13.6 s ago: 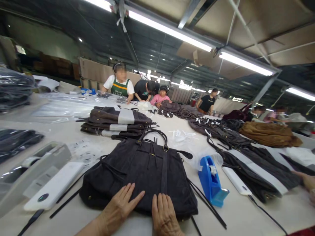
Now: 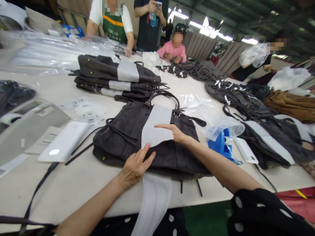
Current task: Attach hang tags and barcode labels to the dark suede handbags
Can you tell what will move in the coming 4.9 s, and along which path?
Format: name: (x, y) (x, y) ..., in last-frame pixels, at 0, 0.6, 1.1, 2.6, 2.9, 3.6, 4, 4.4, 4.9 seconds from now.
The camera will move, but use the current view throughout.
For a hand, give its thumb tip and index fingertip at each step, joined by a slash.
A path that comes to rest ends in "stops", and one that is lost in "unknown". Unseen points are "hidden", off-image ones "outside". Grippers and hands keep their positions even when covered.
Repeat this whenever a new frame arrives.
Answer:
white wrapping paper strip: (156, 131) (157, 138) (158, 142) (160, 136) (159, 144) (159, 159) (159, 160) (159, 169) (161, 151)
left hand: (146, 160)/(156, 153) (146, 162)/(156, 155) (144, 165)/(147, 158) (147, 156)/(159, 158) (151, 163)/(160, 161) (156, 168)/(161, 162) (155, 169)/(162, 163) (150, 179)/(159, 171) (150, 179)/(151, 173)
right hand: (160, 132)/(155, 128) (160, 147)/(154, 141) (161, 148)/(154, 142) unknown

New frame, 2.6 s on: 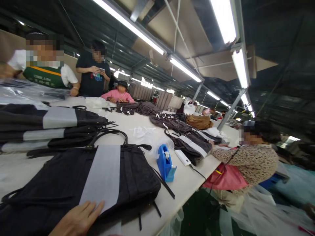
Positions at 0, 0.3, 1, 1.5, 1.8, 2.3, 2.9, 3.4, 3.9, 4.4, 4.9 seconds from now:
white wrapping paper strip: (103, 177) (101, 186) (99, 203) (99, 205) (97, 214) (101, 192) (107, 183) stops
piece of clear tape: hidden hidden hidden hidden hidden hidden hidden hidden hidden (169, 162) (172, 176)
left hand: (84, 215)/(104, 206) (89, 217)/(103, 207) (97, 219)/(104, 208) (96, 223)/(105, 209) outside/(101, 220) outside/(89, 231) (94, 202)/(101, 187) (105, 191)/(110, 180) (110, 189)/(110, 178) (110, 189)/(113, 177) (110, 189)/(113, 177)

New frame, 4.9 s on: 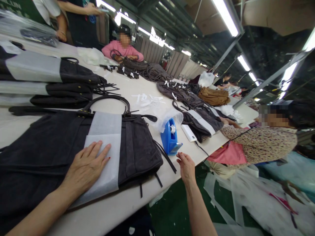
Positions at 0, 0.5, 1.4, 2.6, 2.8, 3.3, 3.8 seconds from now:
piece of clear tape: (177, 154) (176, 159) (107, 136) (110, 137) stops
piece of clear tape: hidden hidden hidden hidden hidden (178, 138) (175, 154)
right hand: (181, 155)/(180, 155) (176, 160)/(177, 160) (112, 139)/(112, 136) (156, 135)/(154, 130) (180, 135)/(180, 138) (180, 137)/(181, 138) (176, 152)/(176, 155)

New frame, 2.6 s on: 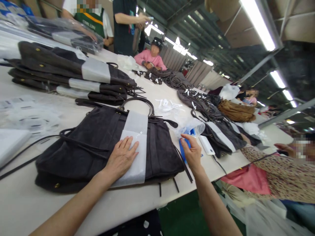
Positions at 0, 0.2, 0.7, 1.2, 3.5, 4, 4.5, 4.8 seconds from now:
piece of clear tape: hidden hidden (199, 147) (193, 162) hidden hidden hidden (131, 129)
right hand: (183, 140)/(181, 135) (202, 144)/(201, 147) (201, 146)/(202, 148) (195, 161)/(194, 163) unknown

